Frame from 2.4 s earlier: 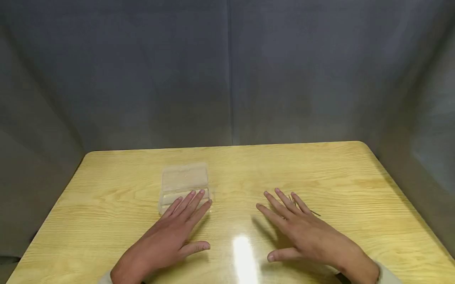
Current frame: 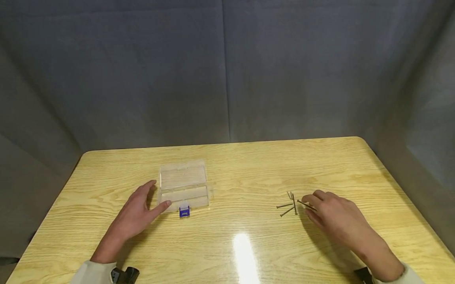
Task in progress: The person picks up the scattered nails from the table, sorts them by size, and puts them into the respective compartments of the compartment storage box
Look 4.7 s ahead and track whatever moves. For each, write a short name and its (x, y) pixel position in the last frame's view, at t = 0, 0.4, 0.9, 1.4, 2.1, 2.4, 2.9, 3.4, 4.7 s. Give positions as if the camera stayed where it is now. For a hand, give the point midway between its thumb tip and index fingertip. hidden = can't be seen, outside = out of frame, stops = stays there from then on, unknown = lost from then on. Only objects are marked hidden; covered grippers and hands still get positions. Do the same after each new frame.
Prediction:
long metal nail: (306, 205) (306, 204) (305, 204) (306, 205) (306, 205) (304, 202) (291, 202) (274, 205) (244, 201)
right hand: (299, 203) (303, 203) (305, 204) (306, 205) (310, 206) (308, 205) (295, 205) (281, 207) (255, 200)

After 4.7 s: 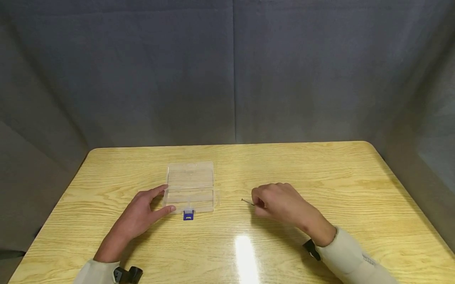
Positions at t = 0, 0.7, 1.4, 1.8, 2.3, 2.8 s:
long metal nail: (250, 203) (232, 200) (213, 191) (205, 189) (194, 186) (189, 194)
right hand: (260, 202) (245, 199) (224, 191) (217, 188) (207, 184) (200, 185)

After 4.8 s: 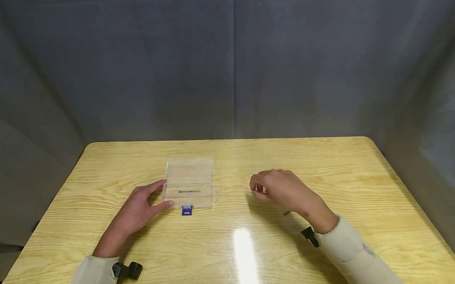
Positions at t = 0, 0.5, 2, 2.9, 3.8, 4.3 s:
long metal nail: hidden hidden (299, 203) (301, 203) (308, 203) (308, 200)
right hand: (255, 190) (269, 190) (297, 203) (299, 200) (307, 200) (305, 199)

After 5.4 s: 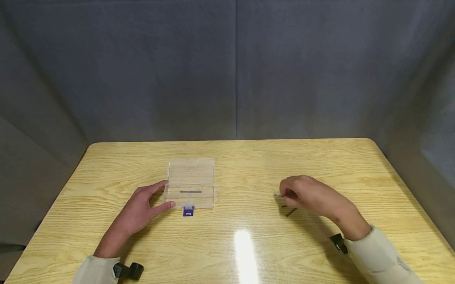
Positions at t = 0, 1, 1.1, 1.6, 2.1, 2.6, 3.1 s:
long metal nail: (282, 196) (254, 194) (252, 195) (239, 193) (228, 193) (215, 188) (204, 186)
right hand: (284, 194) (256, 193) (254, 193) (240, 191) (232, 189) (219, 185) (209, 183)

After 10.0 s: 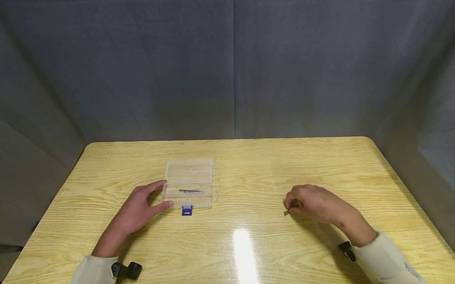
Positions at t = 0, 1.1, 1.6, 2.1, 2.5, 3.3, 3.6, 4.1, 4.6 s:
medium metal nail: (288, 207) (286, 207) (281, 207) (272, 206) (260, 202) (231, 199) (223, 198) (213, 196) (205, 194)
right hand: (287, 207) (288, 210) (284, 209) (275, 205) (262, 200) (237, 197) (227, 196) (218, 195) (211, 193)

